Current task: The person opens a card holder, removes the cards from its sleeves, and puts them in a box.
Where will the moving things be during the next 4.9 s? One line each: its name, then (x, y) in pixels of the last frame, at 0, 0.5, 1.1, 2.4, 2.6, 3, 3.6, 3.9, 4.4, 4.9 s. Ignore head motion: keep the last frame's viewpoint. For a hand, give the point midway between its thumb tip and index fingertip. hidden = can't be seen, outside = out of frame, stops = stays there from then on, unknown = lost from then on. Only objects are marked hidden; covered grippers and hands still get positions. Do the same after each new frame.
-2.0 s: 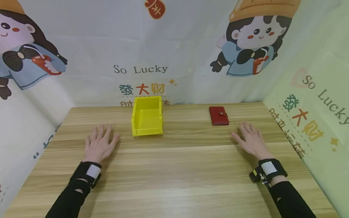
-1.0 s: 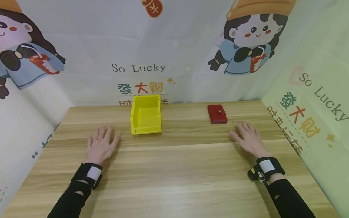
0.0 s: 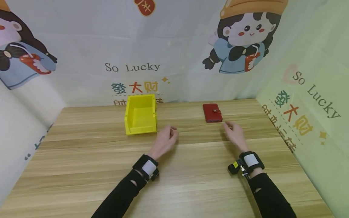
red card holder: (212, 113) (212, 113) (212, 113) (211, 113) (211, 114) (211, 114) (209, 120) (208, 124) (202, 131) (195, 138)
left hand: (172, 129) (190, 125) (199, 121) (202, 122) (202, 122) (202, 123) (198, 128) (196, 131) (190, 139) (181, 147)
right hand: (217, 121) (216, 119) (215, 116) (213, 113) (213, 113) (213, 113) (210, 120) (208, 123) (203, 130) (196, 136)

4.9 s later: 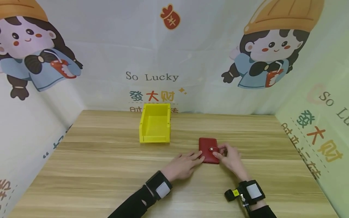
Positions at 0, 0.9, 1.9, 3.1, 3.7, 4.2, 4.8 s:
red card holder: (209, 150) (194, 158) (188, 165) stops
left hand: (194, 159) (179, 166) (176, 155) stops
right hand: (209, 148) (193, 154) (185, 161) (185, 162) (187, 161) (190, 160) (203, 161)

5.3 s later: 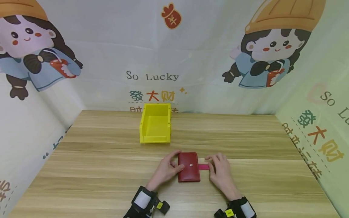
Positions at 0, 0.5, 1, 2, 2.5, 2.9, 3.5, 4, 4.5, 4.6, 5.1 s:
red card holder: (189, 167) (189, 167) (189, 167) (189, 166) (184, 168) (179, 167) stops
left hand: (178, 155) (178, 155) (178, 155) (186, 154) (169, 152) (161, 155) (159, 157) (166, 164) (172, 162) stops
right hand: (202, 158) (191, 157) (190, 160) (188, 158) stops

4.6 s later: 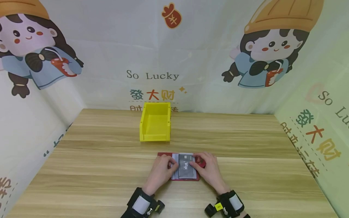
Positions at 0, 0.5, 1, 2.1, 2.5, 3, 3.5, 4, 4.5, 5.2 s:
black VIP card: (186, 166) (186, 166) (185, 166) (174, 166) (172, 166) (167, 157) (160, 141) (156, 125) (159, 121) (161, 126)
left hand: (173, 161) (174, 161) (174, 162) (164, 162) (162, 162) (157, 155) (151, 138) (148, 123) (154, 120) (156, 126)

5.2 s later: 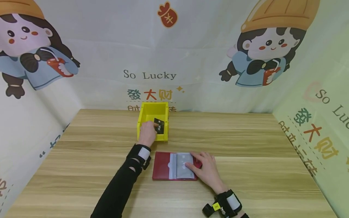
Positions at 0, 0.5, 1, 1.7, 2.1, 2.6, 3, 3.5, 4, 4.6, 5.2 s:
left hand: (154, 126) (155, 129) (156, 129) (172, 157) (176, 169) (175, 169) (175, 164) (176, 157) (171, 158) (160, 159) (160, 157)

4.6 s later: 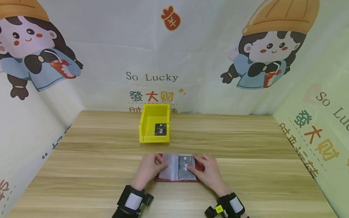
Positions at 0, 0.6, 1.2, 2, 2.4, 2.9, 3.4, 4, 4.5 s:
left hand: (162, 160) (162, 159) (174, 161) (175, 162) (174, 162) (174, 163) stops

